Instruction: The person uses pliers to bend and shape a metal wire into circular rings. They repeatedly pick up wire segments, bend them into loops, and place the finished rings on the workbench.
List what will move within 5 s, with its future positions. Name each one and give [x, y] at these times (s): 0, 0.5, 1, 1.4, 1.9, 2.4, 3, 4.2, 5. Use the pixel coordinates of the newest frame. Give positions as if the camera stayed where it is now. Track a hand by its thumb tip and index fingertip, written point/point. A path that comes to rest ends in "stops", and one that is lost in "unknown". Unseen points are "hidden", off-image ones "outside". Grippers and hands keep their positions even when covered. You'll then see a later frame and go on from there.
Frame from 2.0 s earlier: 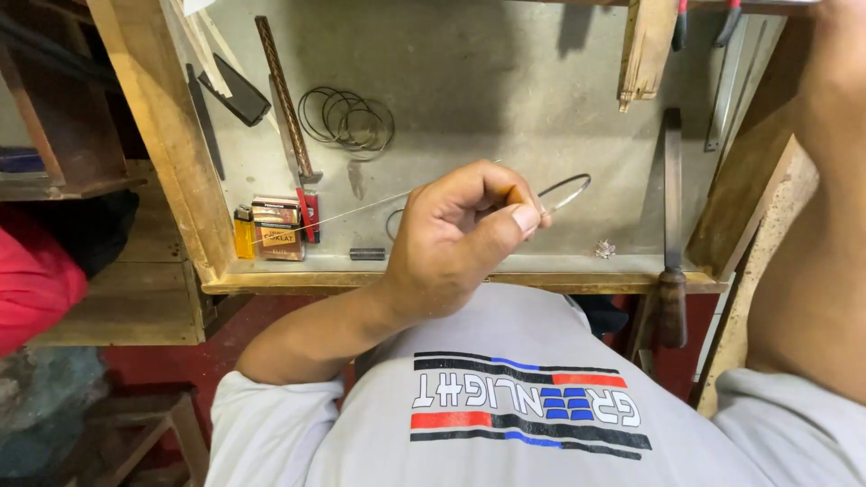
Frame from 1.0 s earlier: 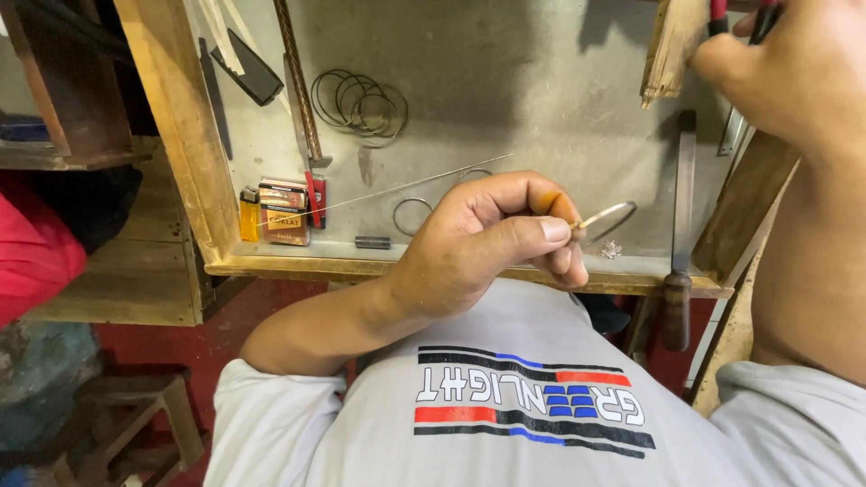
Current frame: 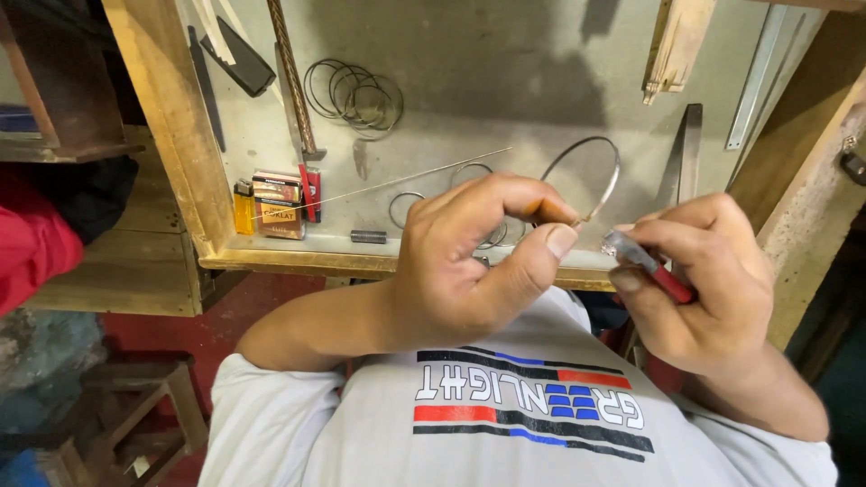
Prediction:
red-handled pliers: [652, 269] [638, 262] [624, 258] [681, 236] [654, 214] [636, 264] [635, 266] [638, 270] [641, 284]
silver wire ring: [579, 181] [590, 207] [576, 195] [595, 214] [597, 217] [551, 211] [575, 245] stops
left hand: [558, 233]/[564, 218] [567, 274]/[569, 259] [563, 260]/[557, 246] [571, 260]/[576, 243] [579, 269]/[593, 252] [575, 275]/[556, 258] [564, 316]/[571, 292] [559, 331]/[564, 304] [568, 317]/[565, 296]
right hand: [620, 261]/[632, 229] [625, 244]/[629, 227] [621, 235]/[626, 221] [634, 221]/[636, 195] [617, 198]/[622, 179] [625, 246]/[632, 230] [637, 242]/[634, 237] [630, 258]/[646, 241] [657, 256]/[641, 245]

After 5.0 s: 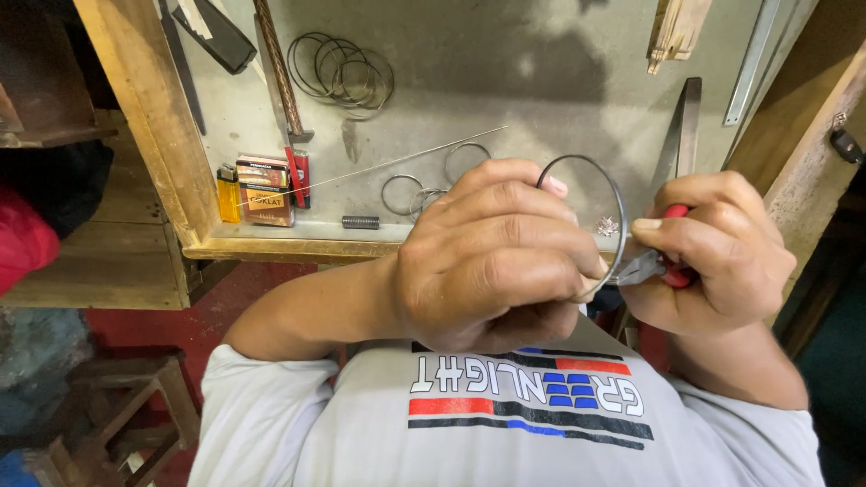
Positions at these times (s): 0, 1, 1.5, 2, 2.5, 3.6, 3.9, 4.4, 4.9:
red-handled pliers: [658, 262] [657, 260] [651, 279] [603, 293] [566, 302] [557, 234] [549, 225] [564, 209] [582, 239]
silver wire ring: [579, 226] [585, 220] [605, 242] [538, 257] [504, 262] [502, 206] [509, 200] [526, 177] [536, 159]
left hand: [579, 299]/[575, 277] [598, 285]/[584, 272] [616, 297]/[602, 286] [557, 303]/[543, 289] [520, 308]/[505, 297] [500, 237]/[499, 238] [507, 231]/[500, 236] [526, 197]/[520, 201] [532, 200]/[531, 192]
right hand: [660, 235]/[645, 224] [661, 235]/[646, 222] [664, 265]/[649, 246] [615, 285]/[595, 268] [578, 300]/[557, 282] [551, 234]/[551, 219] [537, 227]/[539, 211] [554, 217]/[563, 213] [548, 233]/[578, 263]

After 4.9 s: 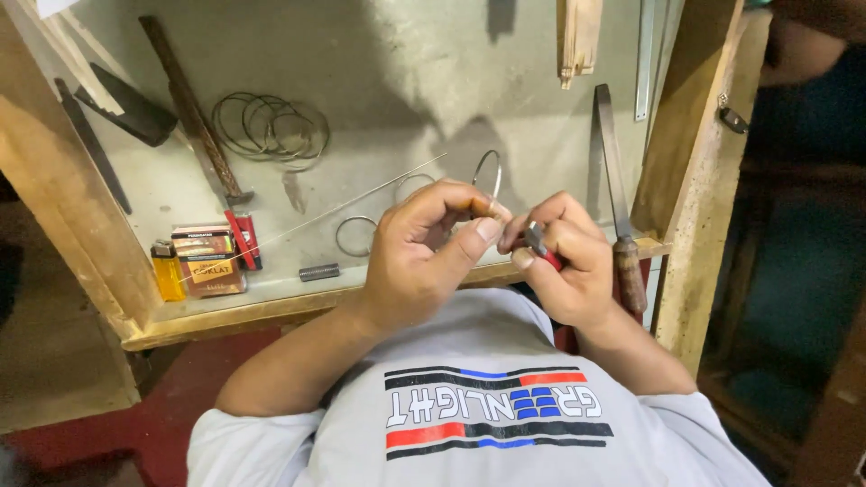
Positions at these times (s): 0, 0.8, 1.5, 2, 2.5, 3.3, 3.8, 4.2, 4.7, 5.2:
red-handled pliers: [543, 249] [582, 265] [598, 254] [636, 262] [640, 291] [526, 238] stops
silver wire ring: [487, 184] [543, 221] [548, 215] [562, 262] [570, 276] [482, 240] [477, 240] [479, 240] hidden hidden
silver wire ring: hidden hidden hidden hidden hidden [263, 151] [237, 123] [420, 213] [475, 255] [486, 263]
left hand: [492, 223]/[489, 216] [524, 273]/[530, 262] [520, 274]/[527, 261] [539, 260]/[545, 246] [552, 260]/[555, 244] [276, 152]/[255, 155] [248, 149]/[250, 155] [422, 264]/[416, 238] [445, 289]/[466, 269] [454, 288]/[478, 267]
right hand: [510, 250]/[544, 272] [555, 258]/[591, 279] [566, 255]/[594, 264] [586, 263]/[595, 244] [592, 305]/[594, 284] [506, 252]/[510, 243] stops

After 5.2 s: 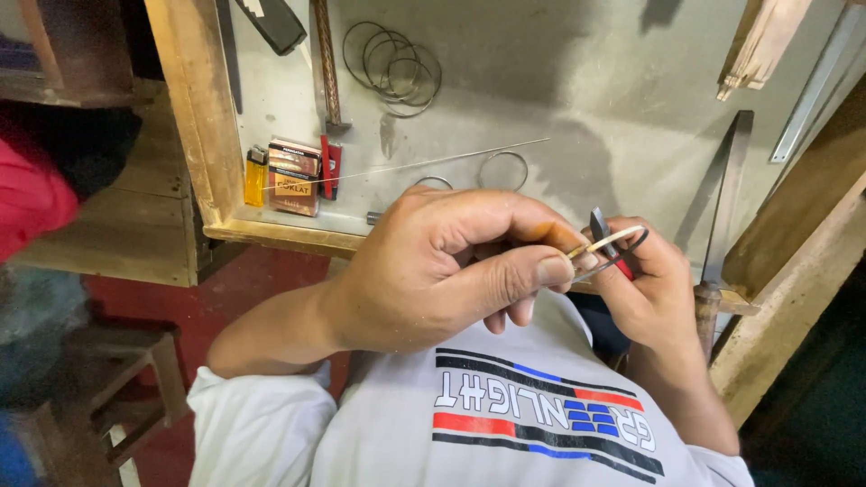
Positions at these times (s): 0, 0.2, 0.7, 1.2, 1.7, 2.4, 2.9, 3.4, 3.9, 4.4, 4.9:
red-handled pliers: [610, 248] [609, 246] [609, 246] [607, 245] [604, 244] [630, 232] [637, 237] [665, 286] [685, 302] [695, 319] [677, 281]
silver wire ring: hidden hidden hidden hidden hidden [575, 218] [577, 222] [624, 267] [631, 277] [605, 294] [585, 268]
silver wire ring: [604, 254] [609, 271] [576, 249] [532, 275] [517, 248] [397, 83] hidden hidden hidden hidden hidden
left hand: [562, 269]/[587, 257] [560, 268]/[585, 253] [557, 253]/[584, 250] [561, 241]/[576, 221] [561, 238]/[557, 212] [370, 76]/[380, 64] [470, 121]/[472, 92] [615, 259]/[628, 243] [620, 274]/[626, 260] [609, 258]/[619, 239] [603, 253]/[617, 232]
right hand: [588, 253]/[594, 248] [590, 254]/[594, 239] [593, 257]/[592, 241] [589, 253]/[592, 235] [586, 252]/[587, 241] [601, 238]/[607, 232] [606, 243]/[611, 233] [630, 276]/[637, 268] [645, 283]/[657, 278] [646, 316]/[644, 294] [645, 279]/[641, 252]

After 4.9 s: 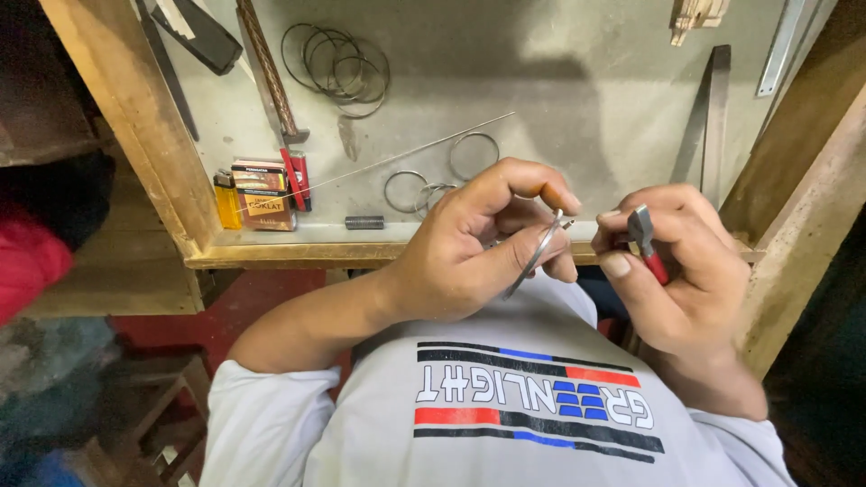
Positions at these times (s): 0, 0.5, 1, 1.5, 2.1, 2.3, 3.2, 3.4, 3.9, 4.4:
red-handled pliers: [647, 246] [627, 268] [651, 277] [636, 291] [645, 285] [644, 285] [680, 272] [681, 279] [661, 291] [661, 293]
silver wire ring: [537, 253] [585, 272] [602, 268] [577, 275] [563, 244] [560, 243] [538, 244] [558, 253] [594, 280] [601, 280]
left hand: [552, 235]/[565, 210] [559, 248]/[572, 229] [549, 263]/[581, 248] [574, 264]/[575, 249] [573, 260]/[577, 252] [572, 256]/[574, 250] [523, 272]/[539, 254] [559, 269]/[559, 248] [578, 275]/[592, 257] [582, 274]/[598, 258]
right hand: [613, 249]/[608, 221] [596, 275]/[595, 244] [625, 282]/[615, 261] [620, 304]/[599, 267] [622, 296]/[606, 272] [623, 294]/[606, 265] [652, 273]/[645, 250] [650, 278]/[643, 266] [635, 300]/[618, 289] [633, 299]/[616, 287]

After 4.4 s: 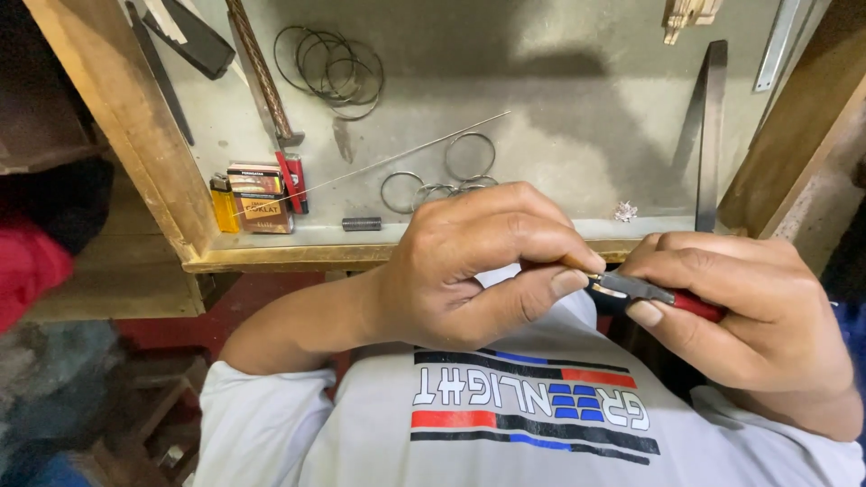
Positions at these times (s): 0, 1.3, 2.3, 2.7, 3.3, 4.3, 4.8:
red-handled pliers: [660, 294] [618, 156] [625, 153] [623, 155] [627, 157] [629, 179] [643, 245]
silver wire ring: [598, 283] [540, 225] [536, 228] [532, 232] [542, 256] [508, 216] [547, 155]
left hand: [579, 277]/[595, 260] [492, 253]/[498, 260] [476, 252]/[486, 259] [478, 261]/[482, 265] [474, 278]/[488, 280] [455, 233]/[457, 243] [582, 218]/[591, 171]
right hand: [632, 300]/[615, 287] [609, 160]/[614, 151] [618, 159]/[621, 150] [617, 162]/[619, 155] [616, 163]/[623, 151] [614, 182]/[613, 170] [643, 268]/[622, 263]

